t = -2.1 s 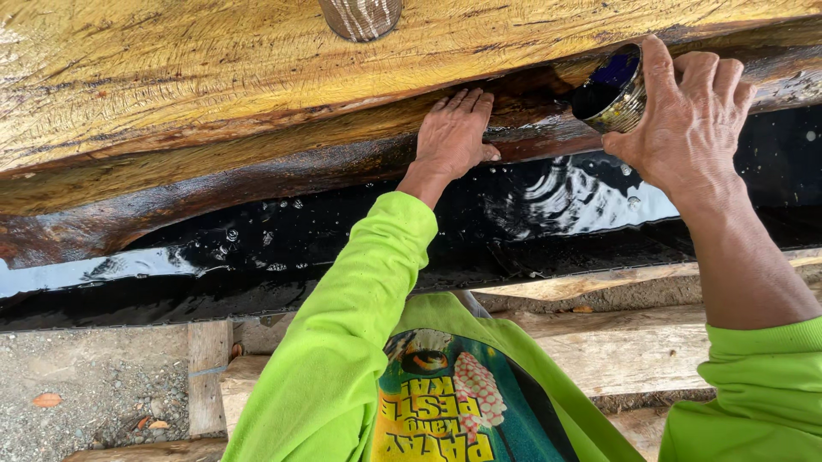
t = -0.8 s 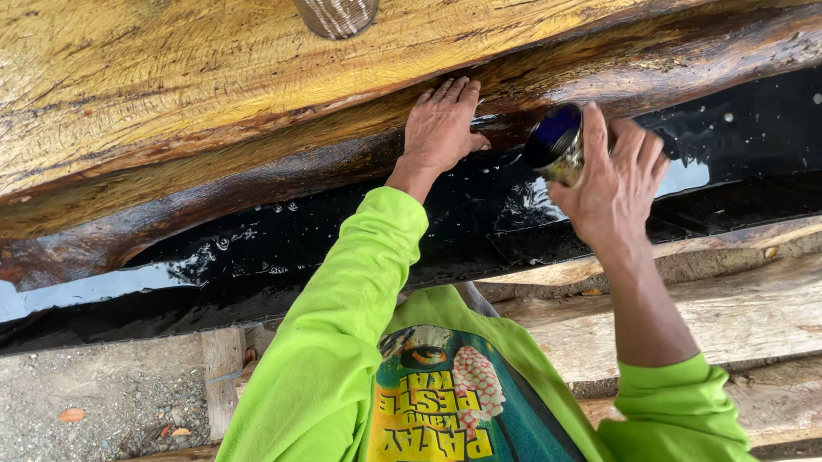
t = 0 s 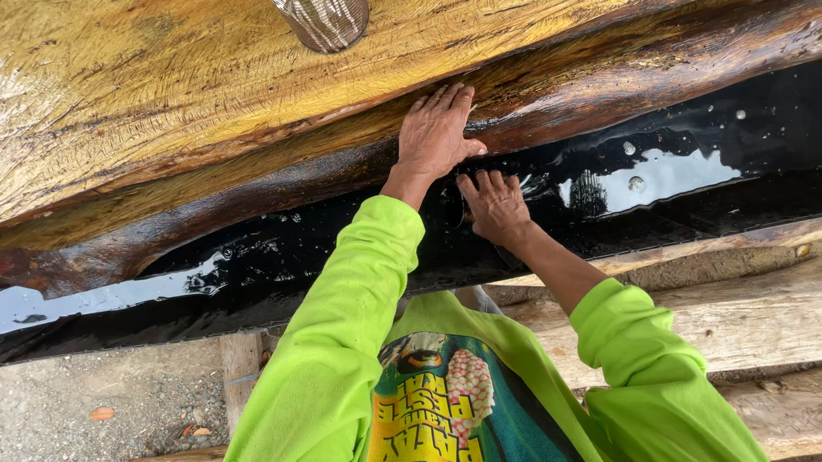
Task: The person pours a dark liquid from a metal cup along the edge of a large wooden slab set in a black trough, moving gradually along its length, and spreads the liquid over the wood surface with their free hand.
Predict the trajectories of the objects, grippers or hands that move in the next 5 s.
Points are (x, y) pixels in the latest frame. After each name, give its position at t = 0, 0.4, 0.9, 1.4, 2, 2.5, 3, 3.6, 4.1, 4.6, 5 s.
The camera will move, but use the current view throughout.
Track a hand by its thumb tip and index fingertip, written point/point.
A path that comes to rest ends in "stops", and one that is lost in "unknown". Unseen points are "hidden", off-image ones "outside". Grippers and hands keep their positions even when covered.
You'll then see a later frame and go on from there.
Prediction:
ribbed metal can with blue interior: (475, 209) (506, 196) (572, 104) (546, 92) (594, 84) (536, 192) (496, 202) (519, 186) (635, 77) (590, 82) (586, 83)
left hand: (485, 153)/(467, 85) (485, 154)/(469, 87) (486, 153)/(470, 87) (488, 155)/(471, 88) (490, 155)/(491, 81) (493, 140)/(475, 85) (489, 143)/(465, 87) (490, 146)/(467, 87) (494, 149)/(474, 86) stops
right hand: (472, 215)/(463, 174) (505, 240)/(533, 162) (571, 158)/(602, 51) (553, 147)/(560, 43) (588, 137)/(604, 35) (550, 230)/(542, 158) (507, 204)/(483, 170) (520, 231)/(536, 146) (623, 133)/(681, 19) (597, 134)/(620, 31) (592, 136)/(611, 37)

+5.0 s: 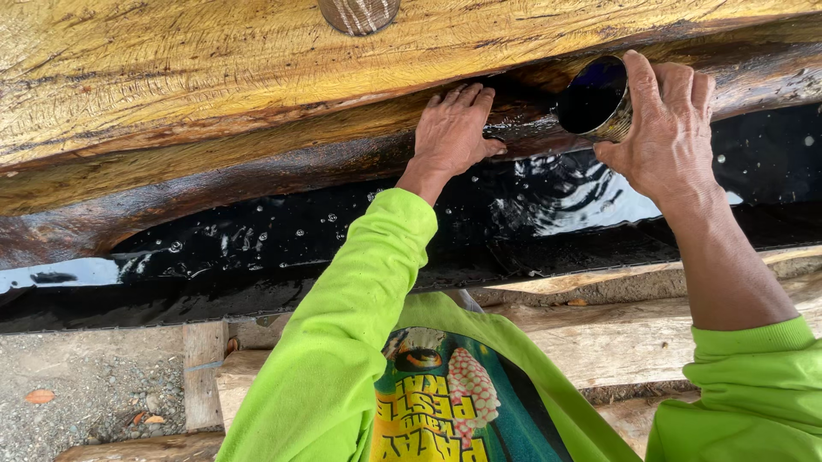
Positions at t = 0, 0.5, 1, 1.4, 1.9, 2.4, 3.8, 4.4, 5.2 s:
ribbed metal can with blue interior: (600, 100) (598, 98) (595, 94) (592, 93) (601, 97) (577, 211) (637, 160) (689, 107) (674, 87)
left hand: (502, 154)/(487, 89) (503, 152)/(488, 88) (503, 153)/(487, 88) (503, 153)/(486, 89) (500, 154)/(484, 88) (490, 153)/(473, 85) (485, 155)/(480, 87) (573, 134)/(578, 68) (576, 134)/(581, 61)
right hand: (598, 152)/(630, 58) (600, 149)/(625, 57) (595, 146)/(614, 62) (594, 142)/(606, 58) (598, 130)/(590, 73) (578, 246)/(598, 185) (611, 200)/(682, 135) (663, 151)/(740, 70) (655, 138)/(711, 44)

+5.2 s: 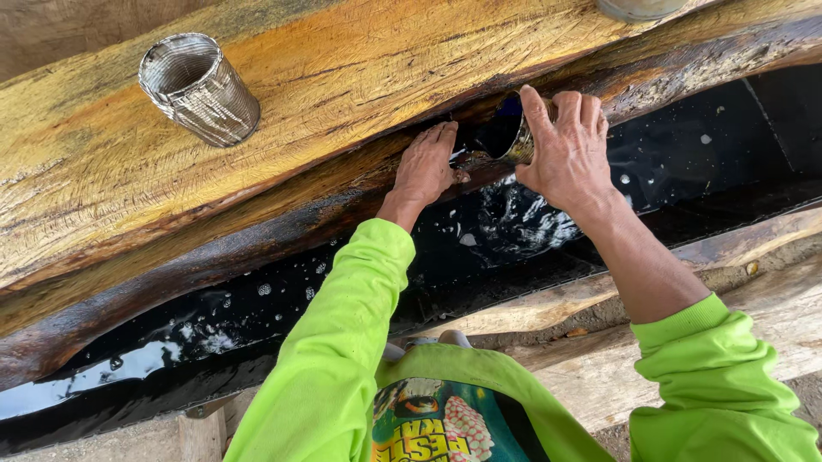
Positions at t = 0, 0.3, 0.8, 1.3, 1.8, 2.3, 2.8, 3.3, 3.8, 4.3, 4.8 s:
ribbed metal can with blue interior: (515, 128) (556, 120) (611, 91) (582, 91) (502, 240) (449, 244) (531, 206) (564, 145) (547, 148) (591, 118) (664, 74)
right hand: (521, 172)/(525, 91) (563, 158)/(560, 83) (619, 131)/(616, 60) (595, 124)/(580, 65) (512, 246)/(489, 204) (470, 257)/(447, 212) (525, 246)/(566, 179) (566, 194)/(589, 110) (549, 193)/(566, 112) (599, 159)/(602, 77) (681, 94)/(658, 48)

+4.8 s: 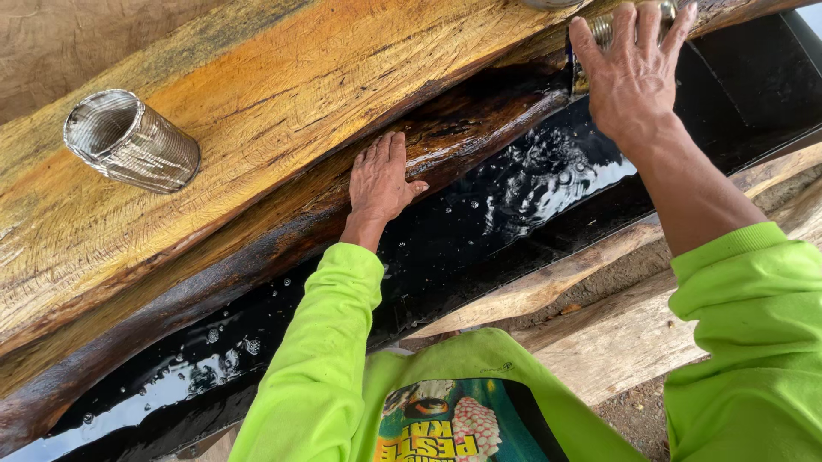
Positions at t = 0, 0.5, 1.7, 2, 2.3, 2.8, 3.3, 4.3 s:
ribbed metal can with blue interior: (593, 54) (540, 187) (488, 193) (513, 187) (535, 182) (578, 172) (662, 177) (674, 115)
left hand: (427, 187)/(399, 132) (425, 189)/(394, 134) (383, 187)/(362, 138) unknown
right hand: (613, 72)/(582, 30) (555, 207)/(549, 159) (471, 229)/(521, 183) (544, 200)/(565, 185) (576, 225)/(622, 198) (546, 216)/(609, 164) (640, 230)/(706, 155) (665, 155)/(707, 84)

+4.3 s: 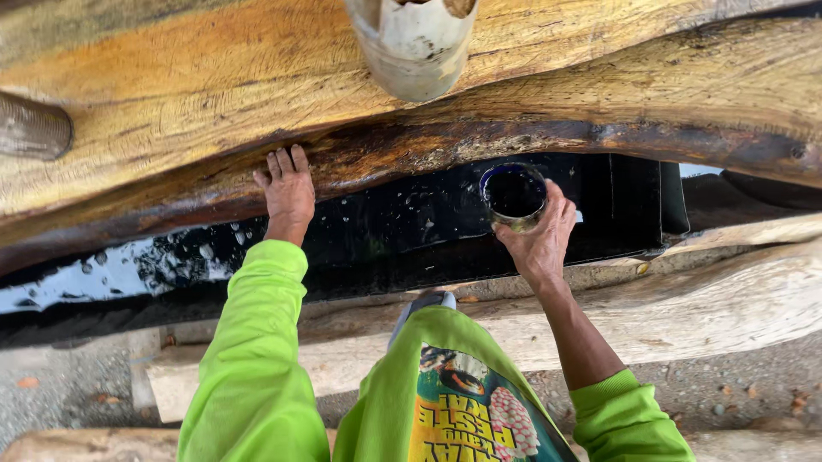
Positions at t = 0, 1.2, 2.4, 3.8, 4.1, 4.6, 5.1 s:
ribbed metal can with blue interior: (515, 196) (508, 144) (496, 161) (448, 162) (424, 157) (474, 213) (482, 218)
left hand: (302, 169)/(293, 133) (468, 153)/(437, 108) (452, 169)/(454, 153) (388, 195)/(377, 170) (395, 184)/(388, 143) (374, 190)/(336, 156) (369, 202)/(331, 165)
right hand: (497, 229)/(548, 180) (508, 183)/(532, 106) (507, 201)/(512, 127) (463, 198)/(437, 131) (445, 189)/(406, 128) (488, 234)/(455, 190) (487, 218)/(471, 177)

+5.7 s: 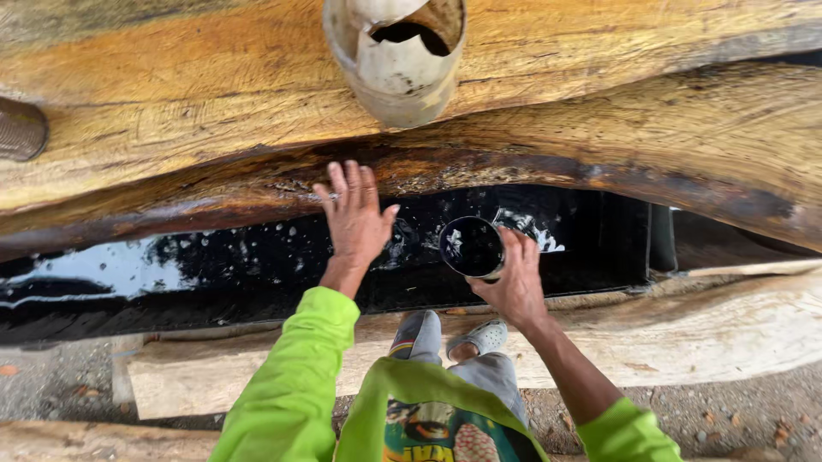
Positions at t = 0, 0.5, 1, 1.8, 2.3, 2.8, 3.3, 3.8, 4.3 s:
ribbed metal can with blue interior: (474, 248) (620, 205) (660, 189) (661, 173) (618, 152) (653, 156) (745, 183) (560, 252) hidden
left hand: (395, 208)/(362, 172) (569, 146)/(559, 121) (567, 146)/(563, 115) (572, 150)/(555, 113) (525, 153)/(491, 117) (522, 155)/(486, 120) (512, 151)/(478, 120) (509, 148)/(470, 111) (500, 163)/(463, 129)
right hand: (469, 279)/(505, 224) (599, 242)/(675, 178) (628, 233)/(718, 162) (635, 222)/(718, 139) (597, 203)/(658, 111) (642, 211)/(683, 115) (720, 222)/(806, 158) (565, 258)/(561, 219) (511, 242)/(500, 200)

